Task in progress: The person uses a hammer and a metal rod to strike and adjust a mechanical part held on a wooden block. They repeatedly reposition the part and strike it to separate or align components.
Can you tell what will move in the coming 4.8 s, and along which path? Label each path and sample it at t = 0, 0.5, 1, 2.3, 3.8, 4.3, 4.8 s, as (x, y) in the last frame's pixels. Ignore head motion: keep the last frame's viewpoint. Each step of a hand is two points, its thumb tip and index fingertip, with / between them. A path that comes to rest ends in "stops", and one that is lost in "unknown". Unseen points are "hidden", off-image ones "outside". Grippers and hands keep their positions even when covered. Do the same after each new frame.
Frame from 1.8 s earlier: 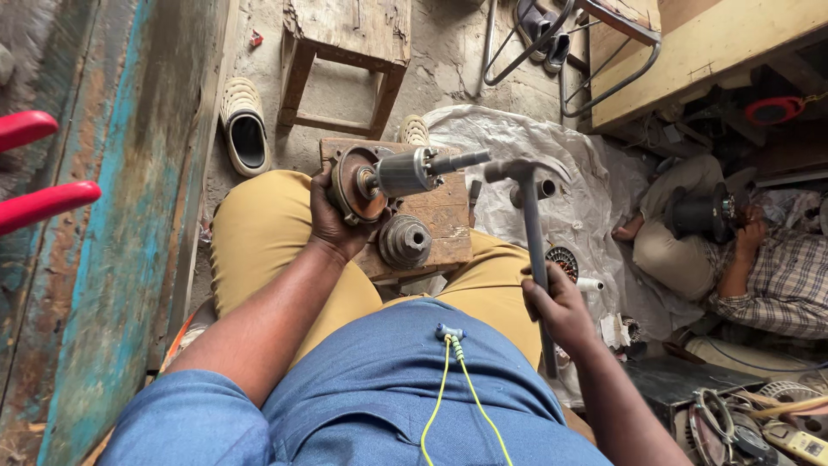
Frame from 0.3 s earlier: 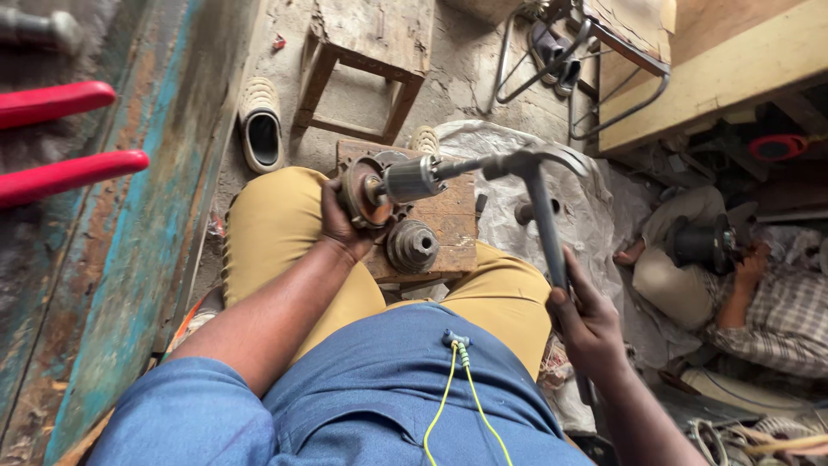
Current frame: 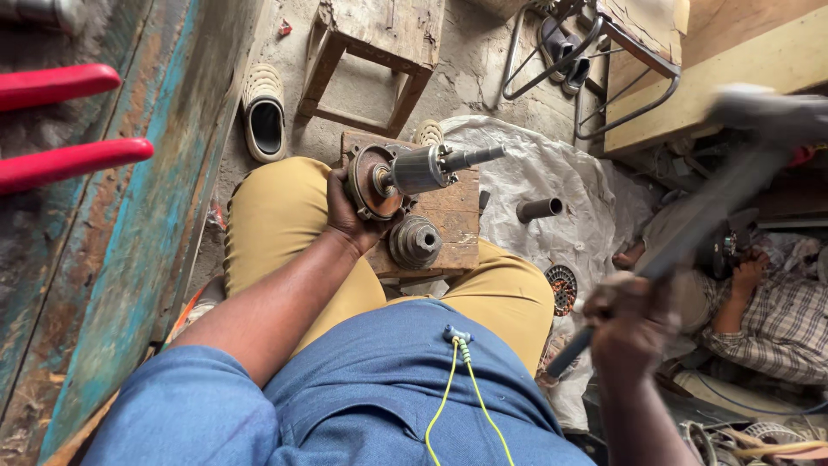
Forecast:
claw hammer: (692, 236) (613, 230) (568, 234) (654, 211) (619, 230) (735, 236) (744, 235)
right hand: (637, 279)/(655, 251) (590, 285)/(607, 246) (573, 278)/(585, 236) (575, 273)/(603, 227) (610, 288)/(624, 244) (683, 284)/(710, 240) (652, 284)/(688, 240)

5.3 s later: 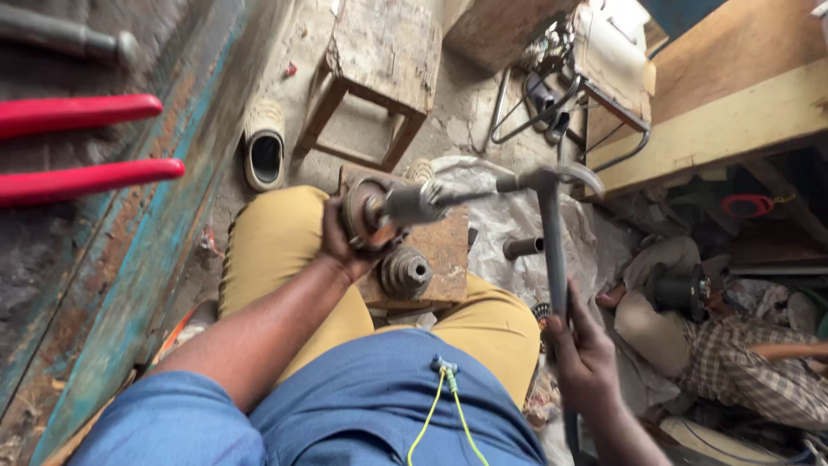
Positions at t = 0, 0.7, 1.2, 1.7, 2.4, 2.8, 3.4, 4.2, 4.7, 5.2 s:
claw hammer: (556, 272) (747, 315) (710, 290) (563, 266) (752, 327) (728, 300) (665, 286) (755, 317) (766, 320) (711, 266)
motor rotor with shaft and round end cover: (402, 206) (403, 203) (405, 198) (408, 202) (405, 200) (405, 201) (410, 201) (395, 190) (395, 195) (404, 192)
right hand: (589, 317)/(598, 294) (683, 332)/(700, 296) (644, 328)/(665, 285) (623, 320)/(616, 304) (687, 335)/(696, 307) (659, 339)/(685, 303) (592, 336)/(624, 296) (691, 346)/(731, 306) (665, 346)/(694, 304) (618, 328)/(647, 286)

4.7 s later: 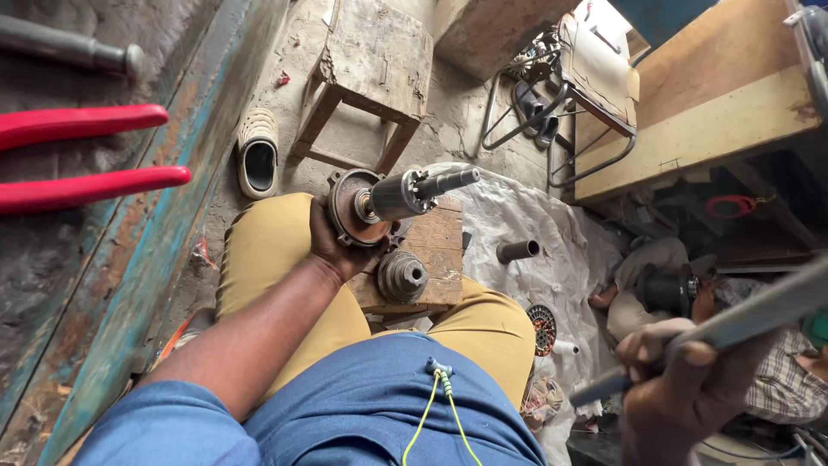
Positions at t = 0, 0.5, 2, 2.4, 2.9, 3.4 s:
claw hammer: (750, 317) (696, 265) (668, 246) (575, 287) (576, 301) (526, 299)
right hand: (654, 345)/(681, 302) (608, 328)/(635, 286) (621, 323)/(626, 291) (571, 338)/(587, 293) (580, 342)/(580, 310) (532, 337)/(528, 307)

